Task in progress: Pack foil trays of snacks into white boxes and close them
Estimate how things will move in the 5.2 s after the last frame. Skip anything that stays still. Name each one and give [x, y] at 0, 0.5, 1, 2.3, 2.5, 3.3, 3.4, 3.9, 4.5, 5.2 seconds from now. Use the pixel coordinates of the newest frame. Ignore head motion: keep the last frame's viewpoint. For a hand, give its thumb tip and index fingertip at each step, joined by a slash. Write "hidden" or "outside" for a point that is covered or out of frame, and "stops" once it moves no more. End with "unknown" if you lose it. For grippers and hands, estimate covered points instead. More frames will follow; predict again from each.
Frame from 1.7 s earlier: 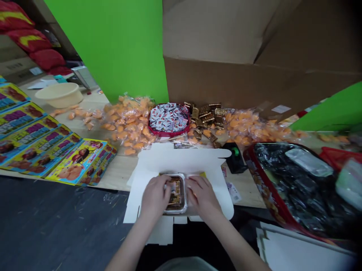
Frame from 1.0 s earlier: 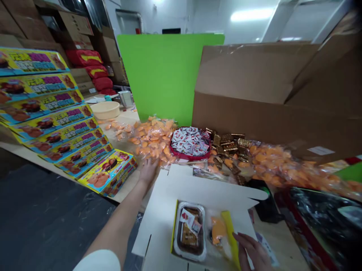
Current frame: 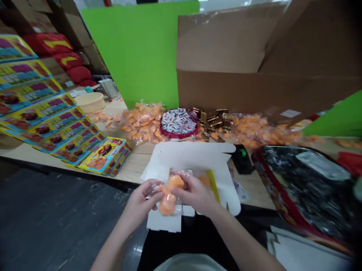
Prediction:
white snack box with colorful printed outside: [195, 183] [194, 179] [192, 180] [198, 205] [195, 180] [195, 176] [196, 176] [195, 177] [200, 180] [206, 174]
orange snack in clear wrapper: [171, 194] [184, 182] [183, 188] hidden hidden hidden hidden hidden hidden hidden
left hand: [161, 192]/[158, 184] [185, 192]/[191, 187] [138, 166]/[141, 162] [173, 209]/[178, 189] [179, 190]/[178, 172] [176, 170]/[167, 153] [173, 165]/[169, 155] [171, 160]/[167, 169] [187, 201]/[190, 179] [189, 182]/[202, 174]
right hand: [175, 188]/[172, 174] [215, 192]/[200, 179] [212, 199]/[202, 187] [221, 216]/[216, 195] [218, 192]/[214, 176] [219, 181]/[216, 166] [218, 181]/[216, 166] [217, 180]/[215, 165] [221, 184]/[216, 173] [254, 161]/[251, 164]

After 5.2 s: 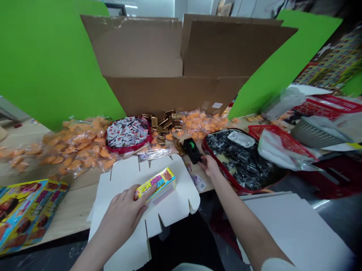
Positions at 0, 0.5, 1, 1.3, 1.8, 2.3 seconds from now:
white snack box with colorful printed outside: [156, 187] [158, 187] [147, 195] [150, 191] [151, 190] [86, 190]
left hand: [142, 203]/[155, 187] [145, 207]/[151, 191] [140, 212]/[149, 201] [139, 215]/[150, 199] [153, 198]/[148, 194] [64, 223]/[47, 210]
right hand: [202, 152]/[201, 155] [201, 157]/[201, 164] [165, 198]/[165, 180] [155, 198]/[159, 178] [166, 213]/[173, 193] [178, 215]/[175, 198]

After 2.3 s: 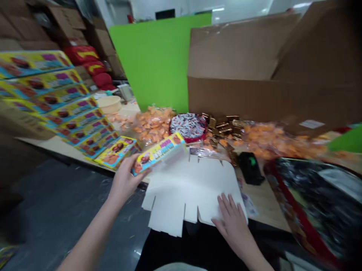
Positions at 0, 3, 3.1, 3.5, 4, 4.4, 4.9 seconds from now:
white snack box with colorful printed outside: [159, 154] [107, 148] stops
white snack box with colorful printed outside: [191, 188] [209, 187] [210, 190] [216, 189] [212, 188] [205, 185] [207, 182]
left hand: [147, 168]/[141, 155] [189, 167]/[186, 165] [189, 168]/[187, 166] [190, 170]/[188, 165] [181, 177]/[188, 168] [188, 204]/[190, 201] [191, 221]/[197, 211]

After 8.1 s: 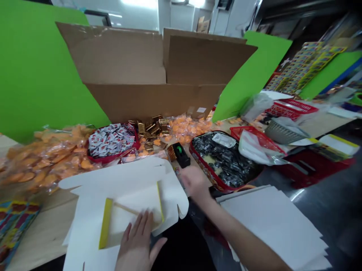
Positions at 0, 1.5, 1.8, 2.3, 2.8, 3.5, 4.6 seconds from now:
foil tray: [224, 139] [124, 216] [125, 215] [125, 219] [123, 216] [115, 222] [115, 222]
small black packet: hidden hidden [151, 211] [144, 219] stops
orange snack in clear wrapper: hidden hidden hidden hidden [187, 133] [207, 149] [153, 202]
left hand: [158, 237]/[152, 214] [138, 241]/[137, 225] [137, 240]/[137, 225] [135, 244]/[134, 229] [136, 244]/[134, 227] [166, 219]/[154, 188] [145, 205]/[144, 190]
right hand: [183, 175]/[179, 175] [218, 159]/[216, 158] [155, 202]/[153, 203] unknown

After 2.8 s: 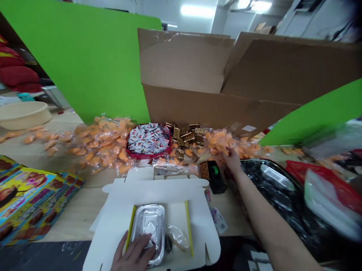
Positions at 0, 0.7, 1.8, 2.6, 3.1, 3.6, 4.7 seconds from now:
white snack box with colorful printed outside: [160, 222] [158, 231] [160, 223] [162, 224] stops
foil tray: [148, 232] [145, 245] [145, 245] [149, 239] [151, 236] stops
orange snack in clear wrapper: [225, 151] [272, 191] [178, 225] [182, 228] stops
orange snack in clear wrapper: hidden [225, 189] [215, 182] stops
gold-wrapped snacks: hidden hidden hidden hidden [194, 145] [173, 230] [142, 237]
white and red sachet: hidden hidden hidden hidden hidden [133, 143] [151, 248]
left hand: outside/[155, 249] outside/[196, 223] [174, 231]/[176, 211] unknown
right hand: [221, 152]/[226, 149] [280, 197]/[264, 180] [240, 203]/[232, 192] [203, 152]/[202, 150] [195, 146]/[195, 144] [179, 226]/[175, 207] [197, 225]/[197, 217]

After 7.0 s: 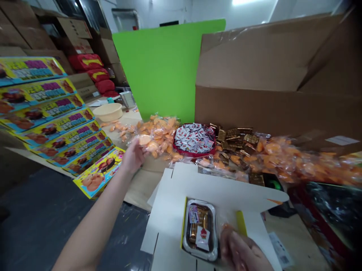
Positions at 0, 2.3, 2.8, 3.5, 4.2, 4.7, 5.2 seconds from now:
white snack box with colorful printed outside: [214, 222] [229, 226] [228, 227] [223, 236] [218, 221] [220, 227] [221, 232]
orange snack in clear wrapper: [144, 140] [213, 229] [213, 229] hidden hidden hidden hidden

